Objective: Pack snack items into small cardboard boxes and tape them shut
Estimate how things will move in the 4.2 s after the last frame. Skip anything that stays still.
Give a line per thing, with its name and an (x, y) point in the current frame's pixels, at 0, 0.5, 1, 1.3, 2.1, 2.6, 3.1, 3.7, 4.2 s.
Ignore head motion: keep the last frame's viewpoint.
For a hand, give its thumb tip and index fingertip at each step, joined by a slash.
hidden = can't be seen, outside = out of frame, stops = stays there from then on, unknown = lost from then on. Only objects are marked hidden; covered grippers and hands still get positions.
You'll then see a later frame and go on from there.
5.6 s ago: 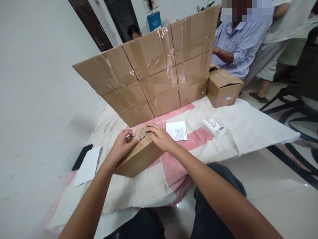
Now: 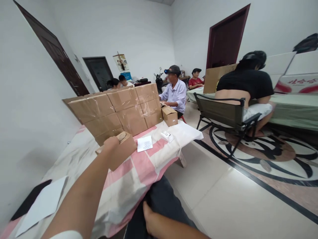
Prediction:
long brown cardboard box: hidden (120, 150) (107, 151) stops
small white sheet of sticker labels: (145, 143) (145, 143) (145, 143) (145, 142) (144, 129) (141, 132) (141, 134) stops

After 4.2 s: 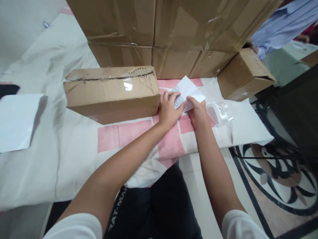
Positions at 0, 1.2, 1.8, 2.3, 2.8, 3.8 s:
long brown cardboard box: (113, 94) (113, 94) (113, 94) (113, 94) (113, 94) (132, 96)
small white sheet of sticker labels: (186, 94) (189, 100) (196, 86) stops
tiny white sticker: hidden hidden (178, 94) (183, 104) (177, 107) (161, 113)
left hand: (183, 102)/(181, 95) (178, 97)/(180, 98) (176, 94)/(176, 98) (184, 99)/(178, 97) (211, 85)/(207, 85) (156, 66)/(149, 87)
right hand: (187, 97)/(189, 94) (186, 96)/(187, 96) (190, 94)/(188, 97) (187, 99)/(187, 99) (183, 97)/(185, 93) (163, 115)/(163, 104)

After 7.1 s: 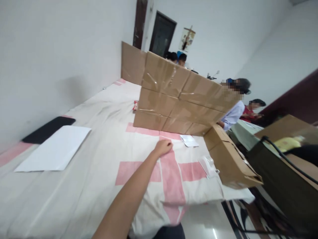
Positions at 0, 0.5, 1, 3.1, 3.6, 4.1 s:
red snack packet: (136, 106) (136, 106) (136, 106) (119, 95) (117, 98) (115, 104)
small brown cardboard box with printed flaps: hidden hidden hidden (137, 98) (117, 86) (140, 135)
left hand: (174, 144)/(172, 142) (135, 119)/(138, 125) (104, 124)/(112, 125) (119, 99)/(117, 97) unknown

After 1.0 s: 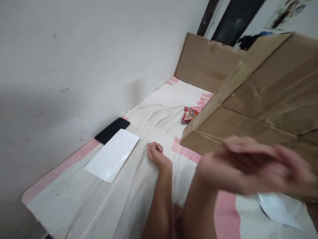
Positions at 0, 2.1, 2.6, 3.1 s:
red snack packet: (190, 116) (173, 103) (173, 111) (173, 127)
small brown cardboard box with printed flaps: hidden (192, 109) (175, 94) (217, 227)
left hand: (154, 142)/(161, 144) (172, 107)/(170, 104) unknown
right hand: (184, 150)/(183, 153) (175, 100)/(178, 99) (162, 90)/(161, 84) (228, 238)/(200, 228)

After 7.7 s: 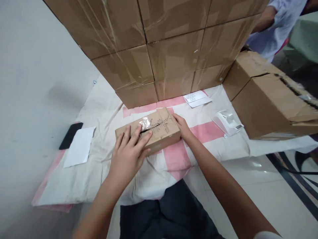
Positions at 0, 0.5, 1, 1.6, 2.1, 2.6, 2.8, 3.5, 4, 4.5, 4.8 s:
small brown cardboard box with printed flaps: (151, 133) (150, 130) (151, 129) (145, 133) (142, 136) stops
left hand: (146, 148)/(150, 133) (157, 130)/(158, 130) (154, 127)/(153, 128) (183, 148)/(185, 147) (260, 145)/(259, 130) (231, 132)/(233, 109) (229, 131)/(232, 109) (228, 130)/(230, 108) (230, 128)/(228, 111) (230, 127)/(223, 108) (230, 128)/(223, 106)
right hand: (171, 118)/(171, 122) (171, 118)/(169, 119) (171, 117)/(169, 119) (171, 118)/(170, 119) (277, 129)/(264, 129) (260, 116)/(253, 111) (241, 122)/(243, 112) (231, 129)/(230, 131) (234, 128)/(232, 125) (235, 127)/(232, 120) (231, 122)/(228, 120)

